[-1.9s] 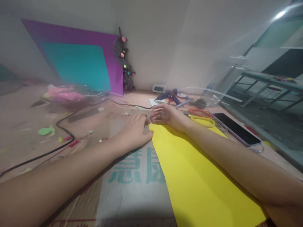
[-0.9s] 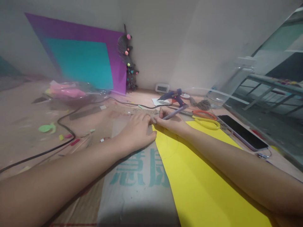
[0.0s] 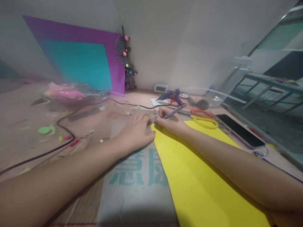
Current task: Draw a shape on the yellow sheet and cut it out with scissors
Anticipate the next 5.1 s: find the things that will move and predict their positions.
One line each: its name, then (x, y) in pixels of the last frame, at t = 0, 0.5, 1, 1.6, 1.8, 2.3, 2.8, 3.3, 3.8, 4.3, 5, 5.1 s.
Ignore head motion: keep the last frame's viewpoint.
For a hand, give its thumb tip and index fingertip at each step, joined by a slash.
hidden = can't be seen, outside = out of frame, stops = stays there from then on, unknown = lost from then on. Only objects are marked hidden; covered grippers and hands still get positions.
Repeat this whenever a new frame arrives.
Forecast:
purple pen: (173, 112) (173, 113) (173, 112) (174, 111) (174, 111) (176, 111) (201, 93) (173, 121) (169, 119) (178, 131) (173, 134) (172, 136)
left hand: (152, 131)/(151, 126) (152, 131)/(150, 126) (152, 131)/(151, 126) (152, 131)/(151, 126) (153, 131)/(150, 126) (153, 131)/(151, 126) (152, 132)/(150, 126) (159, 139)/(156, 136) (157, 138)/(154, 125) (157, 138)/(153, 125) stops
right hand: (156, 118)/(163, 118) (157, 118)/(164, 118) (156, 118)/(163, 119) (161, 119)/(166, 118) (161, 119)/(167, 118) (162, 119)/(168, 118) (177, 94)/(178, 99) (166, 115)/(166, 114) (164, 111)/(164, 109) (167, 123)/(163, 121) (162, 123)/(155, 125) (161, 122)/(155, 124)

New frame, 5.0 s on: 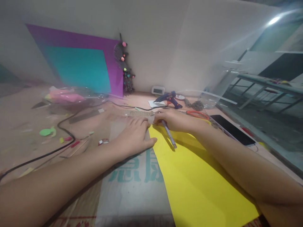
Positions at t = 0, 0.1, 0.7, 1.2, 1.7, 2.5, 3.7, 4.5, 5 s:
purple pen: (169, 134) (168, 136) (169, 136) (168, 136) (164, 134) (187, 118) (182, 125) (174, 114) (170, 114)
left hand: (155, 138)/(151, 128) (155, 138)/(151, 128) (155, 138)/(151, 128) (155, 138)/(149, 127) (155, 138)/(149, 126) (155, 137)/(149, 122) (163, 152)/(162, 149) (153, 148)/(150, 142) (150, 147)/(149, 141)
right hand: (159, 124)/(153, 126) (158, 123)/(152, 125) (159, 123)/(155, 126) (156, 124)/(152, 126) (155, 123)/(152, 124) (172, 113)/(173, 111) (176, 115)/(177, 113) (155, 115)/(157, 114) (151, 118)/(160, 119)

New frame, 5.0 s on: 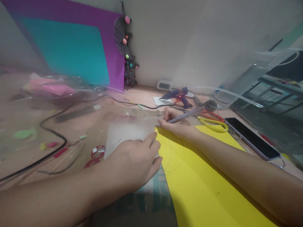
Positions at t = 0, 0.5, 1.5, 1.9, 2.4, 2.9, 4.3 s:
right hand: (158, 120)/(169, 122) (157, 121)/(167, 122) (159, 120)/(168, 121) (160, 122)/(168, 122) (160, 122)/(168, 122) (159, 121)/(168, 122) (166, 123)/(172, 122)

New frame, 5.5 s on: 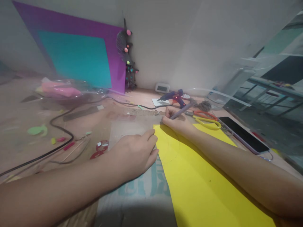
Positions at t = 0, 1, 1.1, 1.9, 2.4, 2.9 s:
purple pen: (180, 112) (180, 112) (180, 113) (181, 111) (181, 109) (192, 104)
left hand: (154, 149)/(153, 144) (154, 149)/(153, 143) (154, 149)/(153, 143) (154, 149)/(154, 143) (155, 148)/(153, 143) (151, 135)/(148, 139)
right hand: (164, 120)/(170, 119) (163, 119)/(170, 119) (163, 119)/(170, 120) (166, 121)/(171, 120) (166, 120)/(172, 118) (170, 106)/(178, 110)

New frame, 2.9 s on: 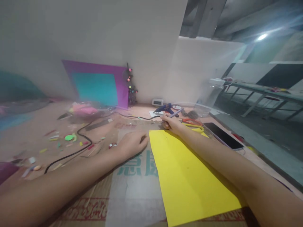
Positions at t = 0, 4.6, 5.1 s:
yellow paper sheet: (187, 170) (196, 96) (187, 92)
left hand: (147, 138)/(145, 142) (132, 93)/(131, 87) (129, 92)/(130, 86)

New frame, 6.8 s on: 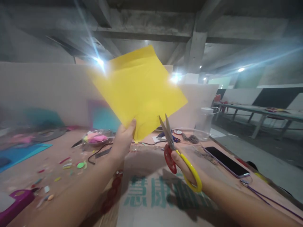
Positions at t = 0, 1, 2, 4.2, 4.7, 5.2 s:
yellow paper sheet: (140, 91) (144, 89) (144, 87) (136, 84) (146, 91) (146, 89)
left hand: (138, 119)/(141, 116) (143, 123)/(145, 120) (143, 125)/(144, 119) (132, 117)/(133, 114) (138, 122)/(139, 118) (138, 122)/(140, 118)

